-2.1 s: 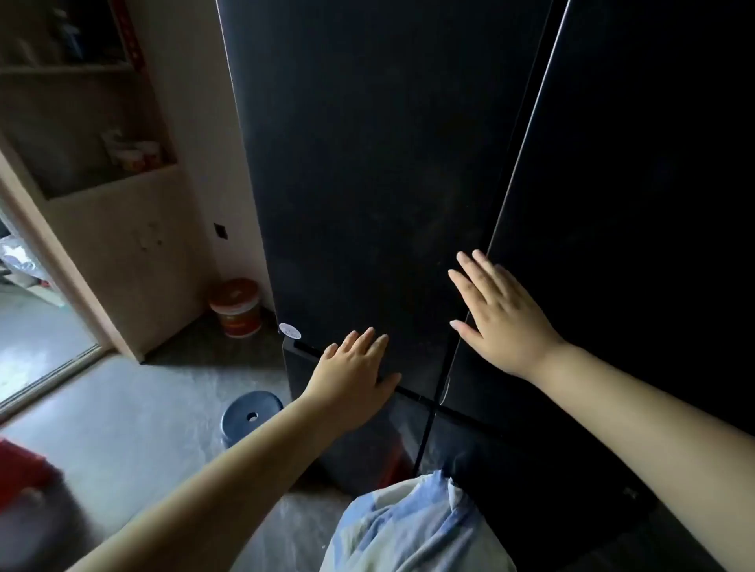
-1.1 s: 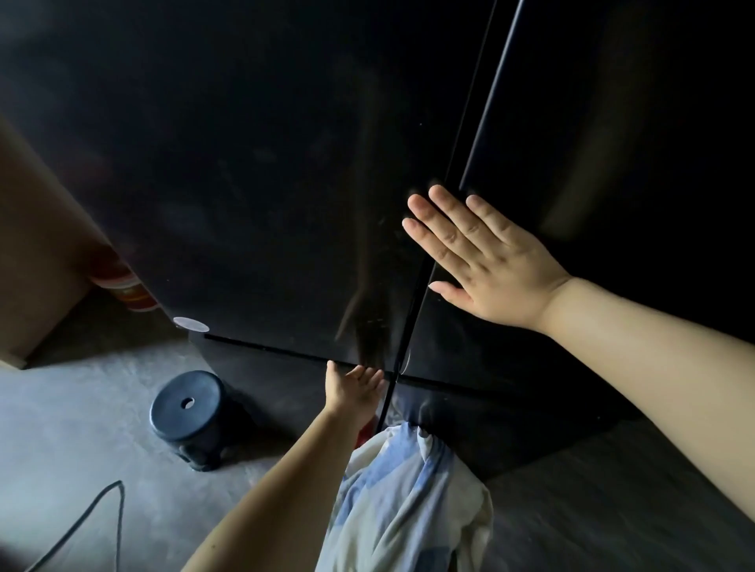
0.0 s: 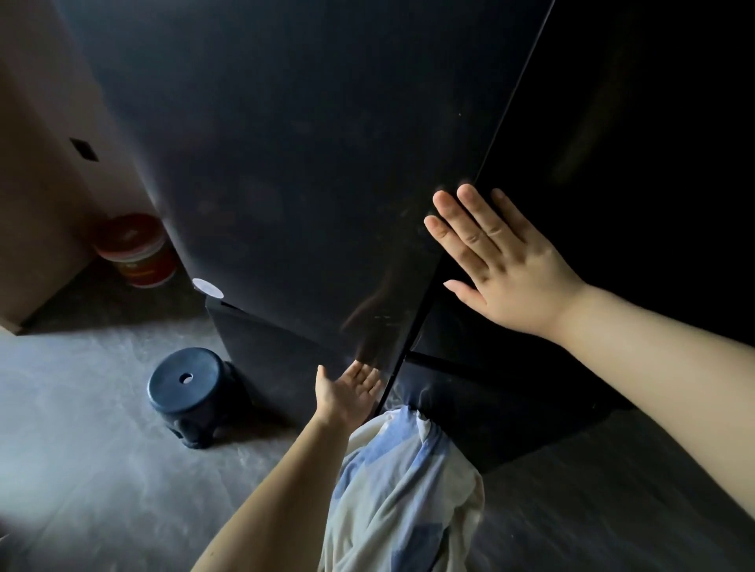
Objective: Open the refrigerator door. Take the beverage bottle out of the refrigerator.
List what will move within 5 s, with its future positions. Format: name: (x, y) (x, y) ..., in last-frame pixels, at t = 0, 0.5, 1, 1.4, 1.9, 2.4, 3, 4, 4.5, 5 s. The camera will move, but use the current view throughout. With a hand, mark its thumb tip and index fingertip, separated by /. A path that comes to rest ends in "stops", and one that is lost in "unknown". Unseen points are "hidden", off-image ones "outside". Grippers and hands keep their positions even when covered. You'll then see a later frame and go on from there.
black refrigerator door: (313, 165) (306, 116) (301, 43) outside outside hidden outside outside outside outside
left hand: (329, 361)/(367, 365) (331, 353)/(366, 368) (353, 216)/(365, 199) (446, 177)/(493, 126) (289, 249)/(354, 216) outside outside outside (5, 422)/outside (6, 443)/outside
right hand: (443, 272)/(436, 204) (428, 272)/(469, 202) (428, 280)/(472, 194) (425, 287)/(473, 201) (372, 378)/(372, 291) (132, 470)/outside (31, 460)/outside (39, 399)/outside (12, 215)/(0, 166) (37, 172)/(42, 158)

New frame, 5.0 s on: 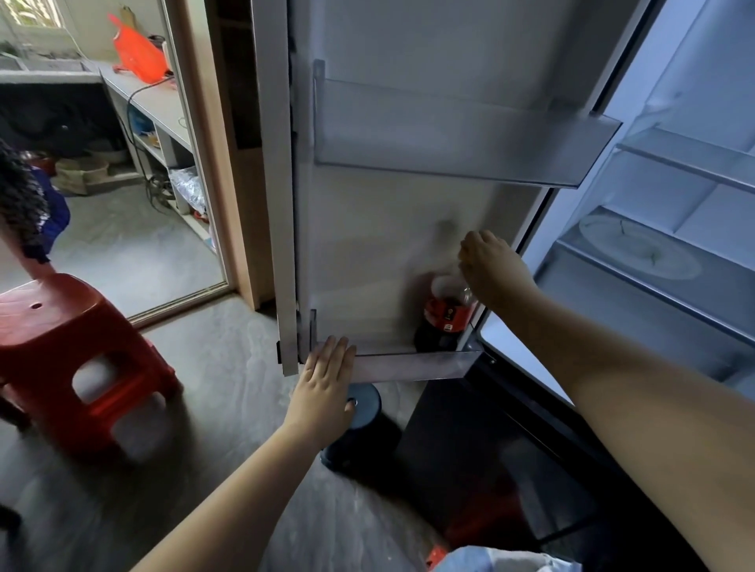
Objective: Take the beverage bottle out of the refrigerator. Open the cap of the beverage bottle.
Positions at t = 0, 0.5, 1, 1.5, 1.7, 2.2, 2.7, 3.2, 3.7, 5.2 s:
cola bottle with red label: (447, 309) (448, 312) (465, 318) (446, 430) (403, 477) (167, 545) outside outside outside outside
yellow bottle cap: (472, 247) (478, 244) (486, 240) (442, 309) (395, 333) (151, 334) outside outside hidden hidden
left hand: (350, 407)/(343, 356) (357, 387)/(348, 334) (446, 401)/(411, 320) outside/(501, 505) outside unknown
right hand: (465, 257)/(465, 248) (469, 268)/(467, 256) (539, 276)/(534, 243) outside/(620, 513) outside unknown

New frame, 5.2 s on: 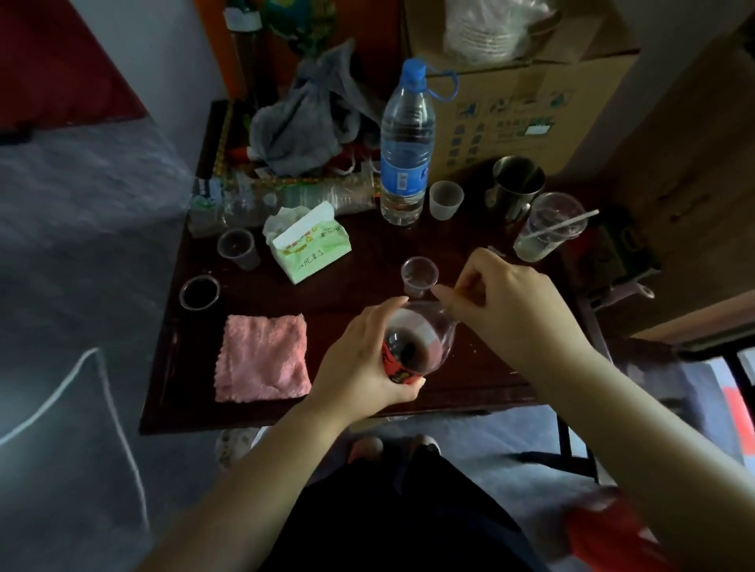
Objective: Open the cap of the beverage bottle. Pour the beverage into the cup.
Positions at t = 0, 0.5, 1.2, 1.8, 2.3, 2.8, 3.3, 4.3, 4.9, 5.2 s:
cola bottle with red label: (412, 346) (405, 322) (405, 311) (396, 302) (399, 296) (375, 292) (363, 287) stops
yellow bottle cap: hidden (440, 268) (443, 268) (438, 254) (449, 256) (506, 246) (531, 304) (539, 322) (541, 329) (539, 331)
left hand: (424, 384)/(404, 297) (418, 362)/(392, 276) (417, 349)/(391, 268) (407, 338)/(385, 257) (404, 330)/(392, 252) (387, 320)/(379, 253) (370, 310)/(373, 248) stops
right hand: (431, 285)/(465, 286) (427, 273)/(451, 257) (433, 259)/(445, 252) (430, 258)/(432, 248) (450, 271)/(437, 253) (502, 258)/(491, 241) (522, 310)/(516, 294) (530, 329)/(524, 316) (531, 336)/(526, 323) (530, 338)/(525, 325)

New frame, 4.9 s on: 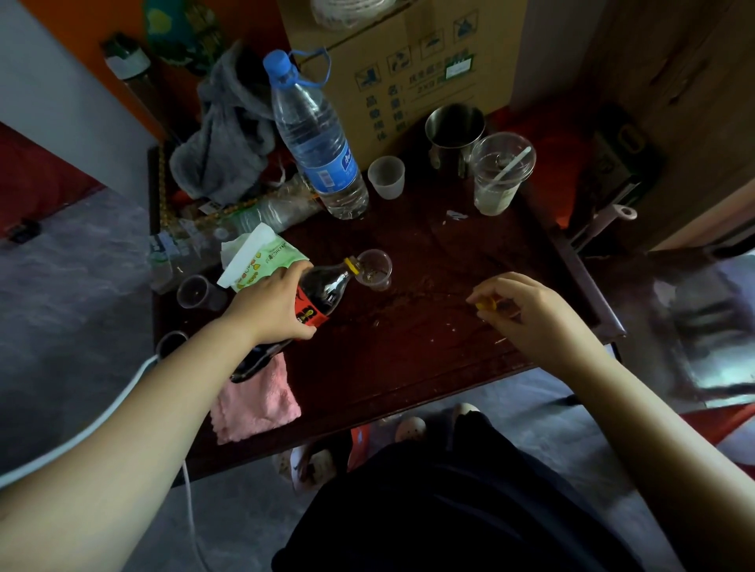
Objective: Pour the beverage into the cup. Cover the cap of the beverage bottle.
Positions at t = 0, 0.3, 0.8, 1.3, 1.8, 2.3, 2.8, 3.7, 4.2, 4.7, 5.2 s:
cola bottle with red label: (307, 307) (305, 308) (305, 310) (306, 308) (311, 306) (325, 291) (346, 308) (345, 349) (255, 437) outside hidden
yellow bottle cap: (486, 304) (485, 307) (485, 309) (483, 309) (480, 308) (458, 298) (363, 230) (357, 290) (264, 407) outside hidden
left hand: (316, 330)/(309, 263) (316, 331)/(308, 263) (317, 331)/(307, 264) (318, 330)/(309, 264) (324, 325)/(311, 262) (346, 312)/(314, 249) (373, 332)/(320, 268) (379, 370)/(324, 297) (292, 464)/(269, 363) outside unknown
right hand: (479, 314)/(468, 302) (478, 316)/(467, 305) (477, 319)/(466, 307) (475, 319)/(464, 307) (473, 319)/(462, 307) (452, 306)/(439, 297) (364, 246)/(350, 212) (369, 297)/(337, 276) (272, 419)/(244, 398) outside unknown

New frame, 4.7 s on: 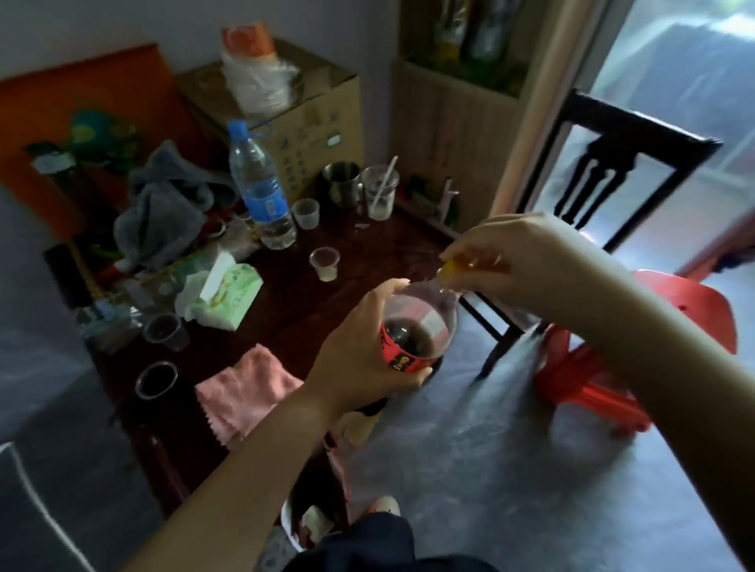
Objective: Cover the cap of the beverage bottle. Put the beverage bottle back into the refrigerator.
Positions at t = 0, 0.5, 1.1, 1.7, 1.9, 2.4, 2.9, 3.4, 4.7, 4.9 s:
cola bottle with red label: (413, 336) outside outside hidden hidden hidden hidden hidden hidden hidden
yellow bottle cap: (454, 272) outside hidden hidden hidden hidden hidden hidden hidden hidden
left hand: (430, 375)/(408, 279) outside/(741, 501) outside unknown
right hand: (437, 280)/(438, 260) outside unknown

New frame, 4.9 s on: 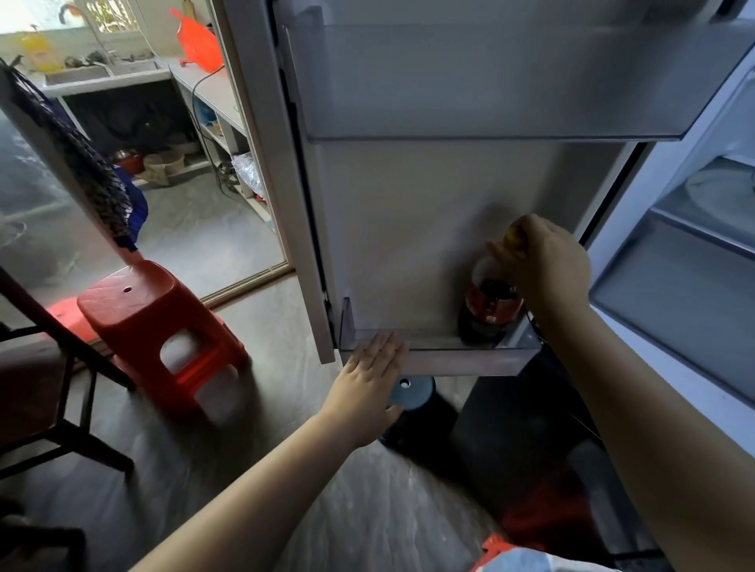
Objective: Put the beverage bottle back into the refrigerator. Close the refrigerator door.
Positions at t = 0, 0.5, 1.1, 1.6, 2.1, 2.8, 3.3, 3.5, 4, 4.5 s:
black refrigerator door: (460, 165) (460, 165) (431, 155) (430, 208) (502, 233) outside outside outside outside outside
left hand: (405, 394)/(404, 333) (400, 398)/(405, 338) (278, 316)/(272, 245) (293, 363)/(319, 309) (366, 460)/(437, 443) (656, 549)/outside outside outside outside outside
right hand: (492, 242)/(518, 243) (494, 236)/(535, 216) (352, 385)/(351, 346) (380, 454)/(396, 418) (483, 529)/(506, 475) outside outside outside outside outside

